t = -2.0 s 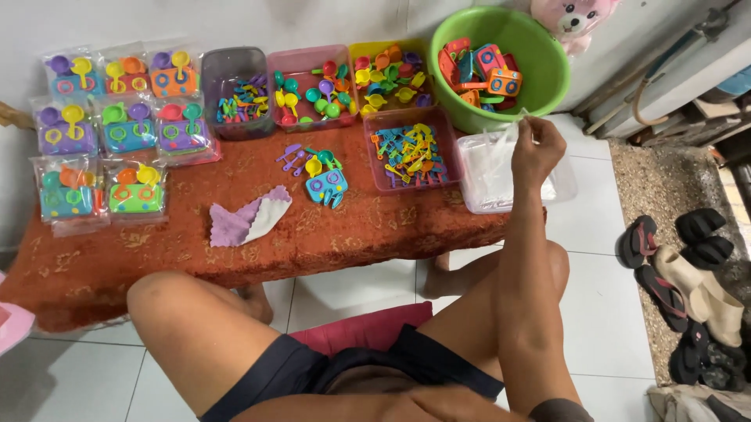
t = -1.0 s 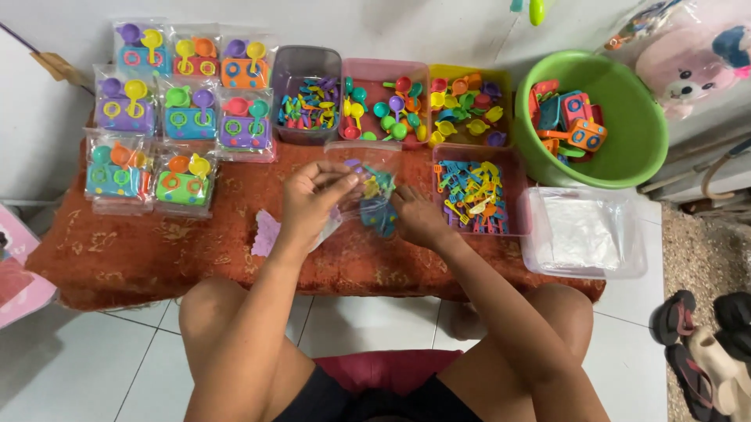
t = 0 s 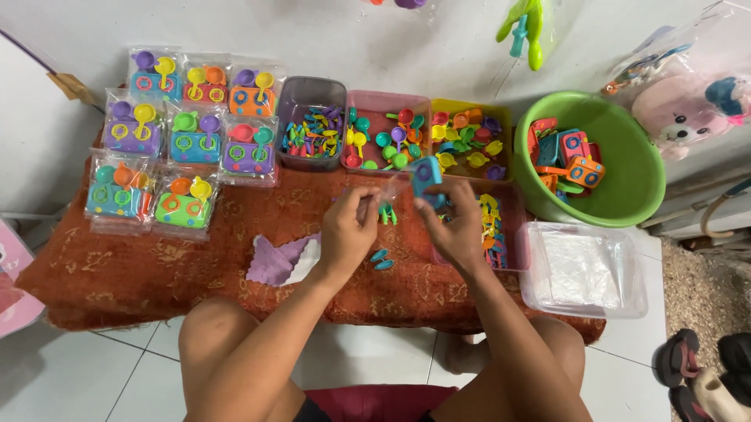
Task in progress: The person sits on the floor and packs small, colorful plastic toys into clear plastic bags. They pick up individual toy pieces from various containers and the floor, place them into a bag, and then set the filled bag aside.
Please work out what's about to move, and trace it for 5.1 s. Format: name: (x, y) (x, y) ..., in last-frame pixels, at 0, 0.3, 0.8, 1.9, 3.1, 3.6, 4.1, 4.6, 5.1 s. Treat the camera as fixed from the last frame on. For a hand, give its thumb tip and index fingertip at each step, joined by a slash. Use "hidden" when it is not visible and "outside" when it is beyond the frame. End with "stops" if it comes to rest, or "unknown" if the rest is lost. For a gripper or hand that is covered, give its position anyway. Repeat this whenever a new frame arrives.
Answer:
clear plastic bag: (378, 197) (400, 206) (400, 219) (404, 251) (401, 246) (402, 245) (405, 245) (398, 245) (405, 240)
blue toy stove: (427, 182) (402, 198) (415, 231) (430, 181) (424, 194) (417, 196) (419, 200) (416, 215) (411, 214)
left hand: (380, 197)/(380, 192) (406, 225)/(403, 206) (402, 219)/(395, 204) (411, 230)/(407, 215) (408, 217)/(409, 210) (407, 210)/(408, 204) (402, 209)/(396, 184) (403, 211)/(398, 184) (392, 208)/(393, 197)
right hand: (422, 199)/(430, 190) (410, 202)/(408, 212) (419, 207)/(420, 223) (445, 192)/(451, 185) (440, 198)/(444, 181) (428, 204)/(434, 180) (428, 202)/(431, 181) (421, 206)/(422, 193) (418, 209)/(421, 192)

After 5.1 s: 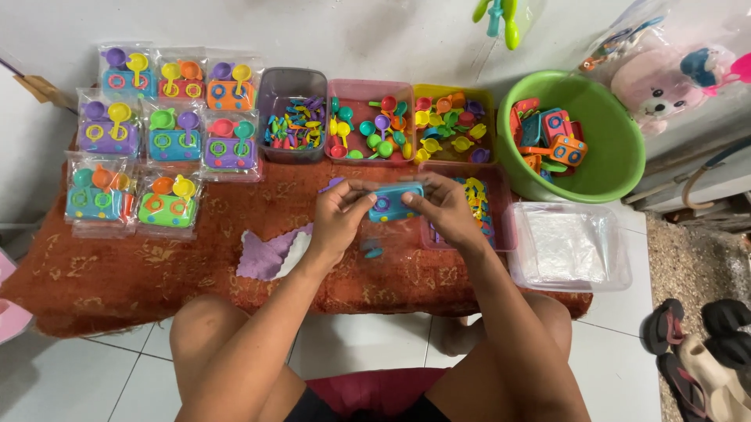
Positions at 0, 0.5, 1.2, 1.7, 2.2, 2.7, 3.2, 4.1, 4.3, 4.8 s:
clear plastic bag: (392, 229) (385, 228) (369, 204) (379, 205) (379, 194) (387, 168) (371, 154) (325, 141) (336, 131) (390, 164)
blue toy stove: (395, 202) (390, 219) (369, 205) (375, 231) (368, 229) (378, 219) (372, 206) (336, 190) (351, 195) (386, 208)
pair of small green toy utensils: hidden hidden hidden hidden hidden hidden hidden (382, 186) (389, 190) (408, 195)
left hand: (377, 197)/(378, 186) (375, 218)/(375, 198) (380, 246)/(373, 202) (384, 251)/(385, 225) (378, 231)/(373, 230) (368, 195)/(371, 188) (374, 174)/(378, 163) (331, 157)/(336, 142) (357, 177)/(358, 167) (399, 194)/(374, 144)
right hand: (403, 197)/(405, 180) (396, 219)/(395, 208) (377, 196)/(382, 203) (400, 183)/(394, 188) (406, 182)/(398, 162) (391, 191)/(393, 193) (386, 198)/(386, 195) (379, 198)/(375, 194) (375, 195)/(378, 180) (404, 175)/(395, 195)

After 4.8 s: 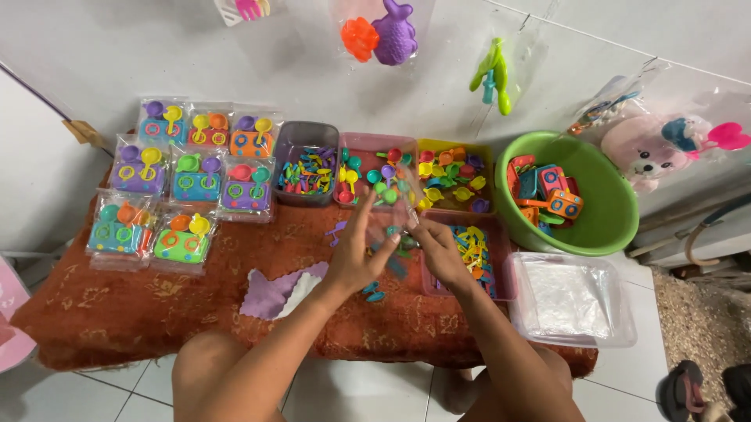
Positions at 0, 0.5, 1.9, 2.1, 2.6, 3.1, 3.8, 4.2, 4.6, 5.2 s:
clear plastic bag: (392, 211) (373, 233) (385, 237) (386, 236) (387, 237) (423, 228) (383, 191) (383, 194) (386, 194) (389, 186)
blue toy stove: (387, 252) (364, 274) (373, 272) (376, 271) (380, 266) (407, 274) (396, 252) (391, 243) stops
pair of small green toy utensils: (408, 240) (419, 219) (402, 213) (400, 220) (405, 226) (434, 225) (384, 218) (382, 213) (386, 221) (392, 219)
left hand: (400, 239)/(378, 192) (370, 209)/(370, 201) (392, 233)/(393, 217) (395, 232)/(398, 216) (388, 230)/(389, 215) (410, 277)/(419, 250) (403, 238)/(402, 229) (377, 203)/(386, 219) (383, 205)/(384, 210) (382, 235)/(384, 215)
right hand: (406, 221)/(396, 240) (411, 237)/(417, 209) (412, 220)/(411, 207) (412, 213)/(409, 198) (414, 210)/(404, 206) (451, 194)/(433, 189) (406, 238)/(403, 218) (402, 231)/(402, 221) (398, 232)/(401, 226) (395, 224)/(399, 223)

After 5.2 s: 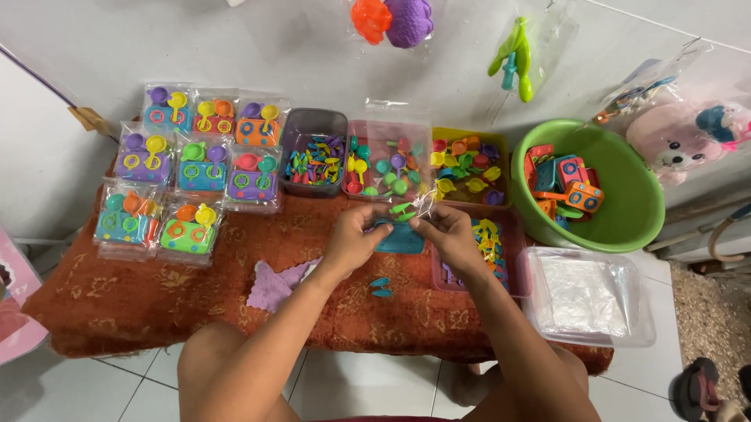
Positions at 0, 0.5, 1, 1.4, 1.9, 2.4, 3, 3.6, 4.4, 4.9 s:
clear plastic bag: (399, 178) (409, 208) (412, 216) (414, 221) (415, 224) (411, 221) (377, 215) (345, 195) (348, 189) (399, 235)
blue toy stove: (400, 238) (406, 238) (411, 239) (411, 240) (413, 243) (409, 238) (379, 247) (347, 233) (354, 240) (384, 274)
pair of small green toy utensils: (402, 212) (408, 214) (409, 221) (413, 225) (416, 233) (409, 239) (380, 247) (350, 232) hidden hidden
pair of small blue toy utensils: (381, 287) (381, 287) (381, 287) (381, 287) (381, 287) (381, 287) (381, 287) (381, 287) (405, 246) (429, 207)
left hand: (391, 228)/(393, 208) (399, 228)/(403, 213) (404, 235)/(402, 215) (409, 238)/(405, 218) (409, 231)/(407, 218) (407, 226)/(406, 216) (368, 189)/(380, 180) (332, 178)/(337, 168) (346, 192)/(351, 163) (397, 233)/(406, 207)
right hand: (405, 218)/(410, 217) (414, 208)/(415, 215) (417, 208)/(418, 209) (422, 204)/(422, 201) (428, 207)/(432, 196) (425, 212)/(423, 205) (399, 228)/(401, 212) (382, 292)/(379, 281) (415, 240)/(400, 238) (434, 206)/(434, 205)

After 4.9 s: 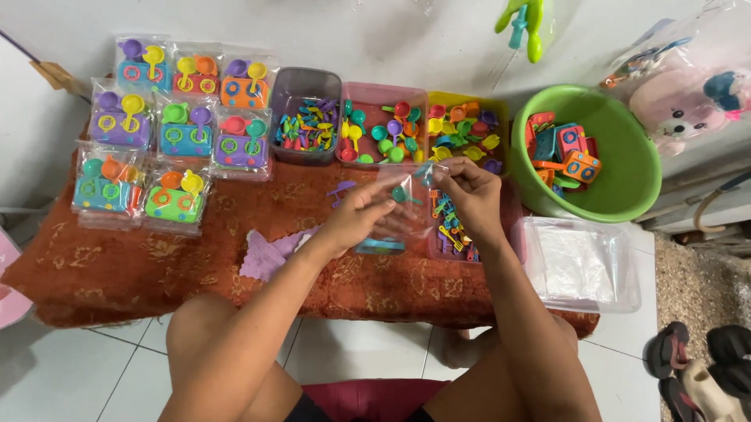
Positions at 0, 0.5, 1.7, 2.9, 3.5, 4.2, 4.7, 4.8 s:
clear plastic bag: (397, 205) (401, 203) (407, 211) (406, 210) (427, 204) (431, 195) (438, 189) (438, 186)
blue toy stove: (381, 245) (390, 240) (395, 245) (396, 243) (407, 254) (408, 254) (411, 247) (410, 243)
pair of small blue toy utensils: (428, 176) (444, 167) (429, 192) (426, 186) (441, 186) (432, 200) (438, 200) (430, 207)
left hand: (395, 203)/(404, 176) (406, 196)/(413, 190) (420, 215)/(430, 195) (422, 216)/(426, 202) (421, 233)/(430, 219) (419, 235)/(426, 215) stops
right hand: (434, 175)/(433, 174) (455, 168)/(454, 165) (438, 193)/(435, 187) (426, 187)/(425, 179) (454, 169)/(446, 161) (444, 174)/(436, 170) (453, 173)/(444, 163) (444, 177)/(434, 168)

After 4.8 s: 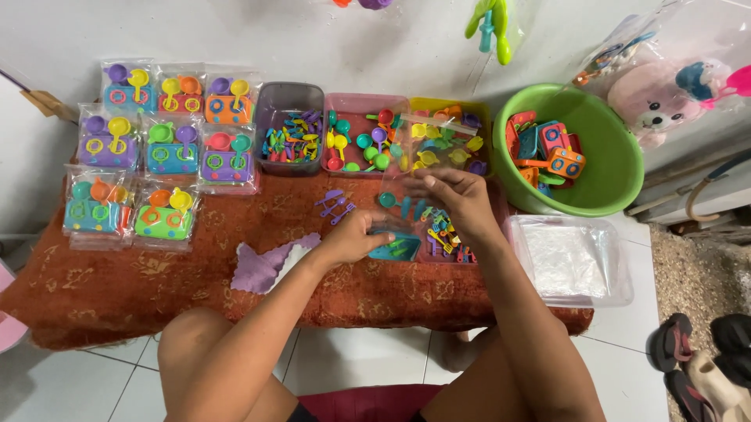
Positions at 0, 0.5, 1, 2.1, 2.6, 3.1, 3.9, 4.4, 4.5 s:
clear plastic bag: (420, 188) (418, 175) (405, 175) (400, 199) (401, 198) (402, 199) (405, 194) stops
blue toy stove: (395, 245) (393, 238) (395, 230) (398, 228) stops
pair of small green toy utensils: (399, 246) (395, 238) (398, 230) (402, 228) stops
pair of small blue toy utensils: (413, 209) (407, 202) (402, 207) (397, 200) (390, 199) stops
left hand: (400, 238)/(409, 220) (392, 228)/(400, 209) (391, 221)/(398, 207) (386, 216)/(394, 208) (392, 214)/(398, 211) (392, 210)/(396, 211) (389, 209)/(395, 208) (381, 209)/(387, 206) (375, 209)/(382, 207)
right hand: (423, 178)/(415, 170) (415, 184)/(410, 180) (408, 194)/(406, 186) (403, 200)/(406, 188) (397, 204)/(402, 191) (395, 197)/(402, 190) (398, 194)/(400, 185) (396, 196)/(392, 184) (397, 196)/(392, 183)

